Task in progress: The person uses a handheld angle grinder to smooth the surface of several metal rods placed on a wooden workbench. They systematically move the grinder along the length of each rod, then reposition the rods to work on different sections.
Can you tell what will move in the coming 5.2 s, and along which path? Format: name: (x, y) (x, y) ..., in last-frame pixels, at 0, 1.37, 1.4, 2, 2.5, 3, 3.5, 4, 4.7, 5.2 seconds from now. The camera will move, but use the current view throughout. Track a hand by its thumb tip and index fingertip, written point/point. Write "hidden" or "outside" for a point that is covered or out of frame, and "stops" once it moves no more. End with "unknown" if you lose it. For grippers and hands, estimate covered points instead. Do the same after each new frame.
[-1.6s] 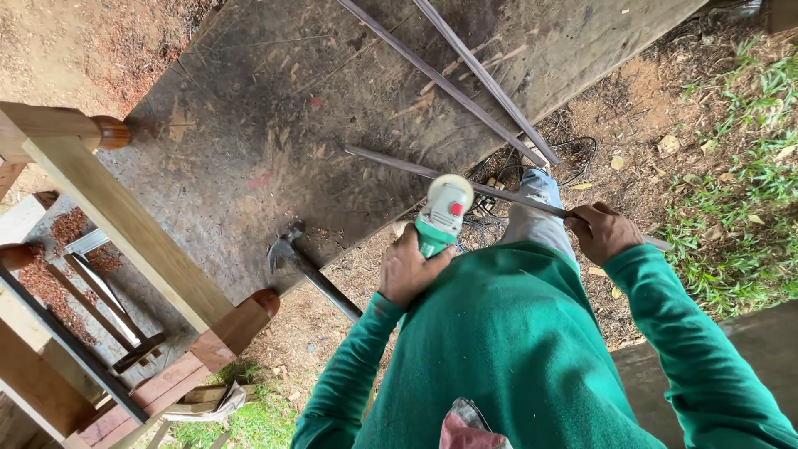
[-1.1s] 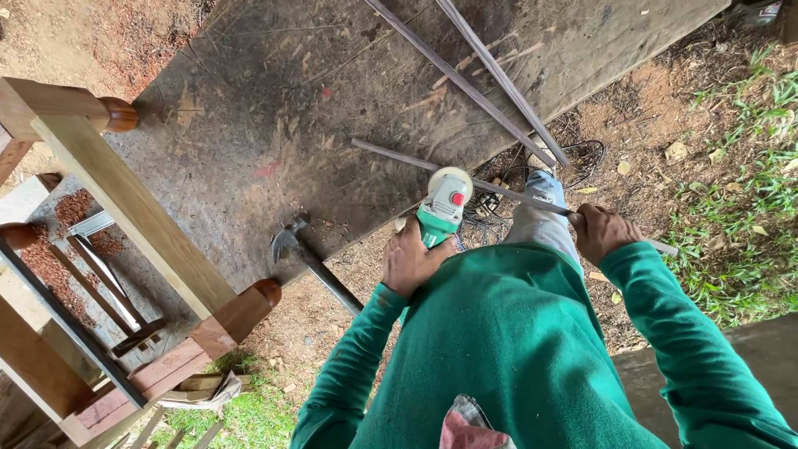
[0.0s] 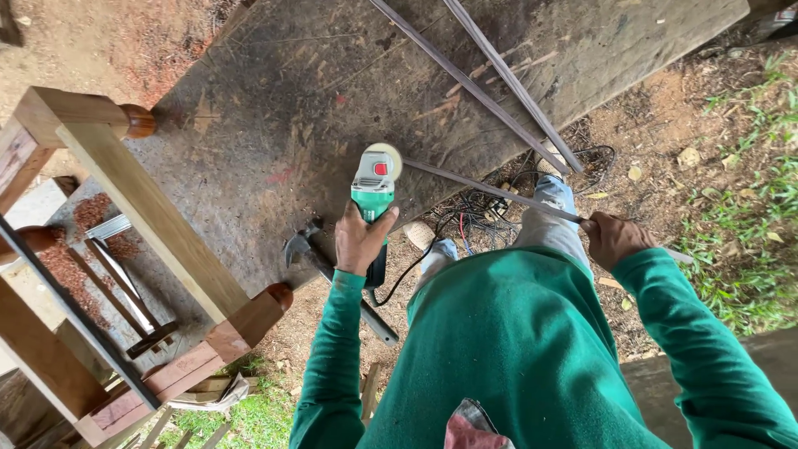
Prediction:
green and silver angle grinder: (373, 191) (439, 203) (435, 202) (370, 179) (332, 176) (342, 181) (402, 197) (473, 215) (450, 210) (392, 192)
left hand: (394, 211)/(372, 200) (455, 231)/(424, 213) (451, 228)/(420, 212) (390, 198)/(368, 196) (356, 190)/(336, 187) (366, 198)/(347, 193) (420, 220)/(394, 208) (481, 243)/(451, 218) (461, 239)/(430, 214) (410, 213)/(384, 203)

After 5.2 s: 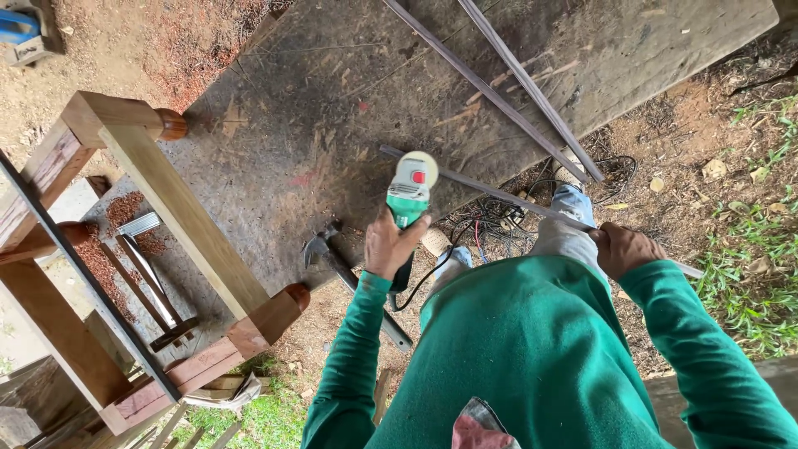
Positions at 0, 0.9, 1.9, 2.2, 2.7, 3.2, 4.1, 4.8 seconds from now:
green and silver angle grinder: (409, 197) (357, 182) (442, 197) (469, 208) (514, 224) (474, 203) (414, 189) (486, 212)
long thin grey rod: (540, 210) (481, 169) (477, 172) (460, 164) (474, 169) (461, 161) stops
left hand: (426, 219)/(401, 208) (381, 202)/(363, 194) (458, 222)/(433, 211) (482, 234)/(454, 218) (520, 253)/(490, 229) (486, 231)/(457, 211) (435, 211)/(411, 197) (496, 240)/(465, 222)
right hand: (594, 233)/(601, 240) (585, 215)/(589, 218) (577, 209)/(580, 213) (577, 211)/(582, 215) (575, 211)/(575, 213) (572, 212)/(573, 217) (568, 212)/(574, 208) (562, 212)/(568, 206)

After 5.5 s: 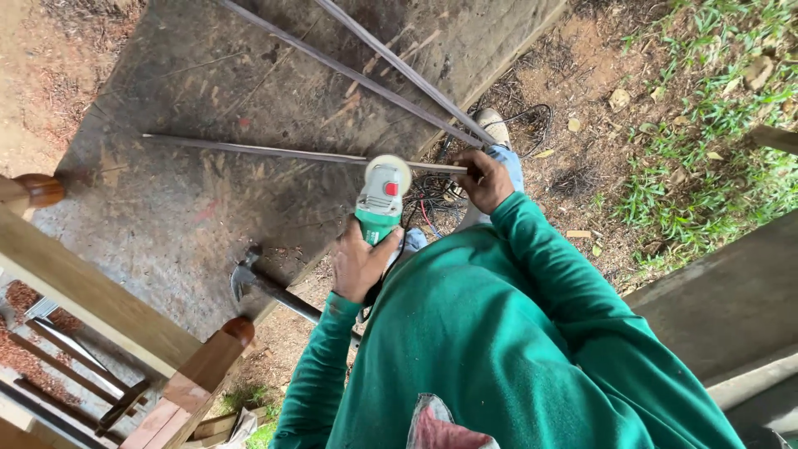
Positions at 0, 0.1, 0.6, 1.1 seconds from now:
green and silver angle grinder: (379, 207) (395, 200) (418, 195) (425, 195)
left hand: (398, 232)/(370, 217) (413, 229)/(382, 211) (434, 222)/(400, 205) (442, 224)/(406, 201)

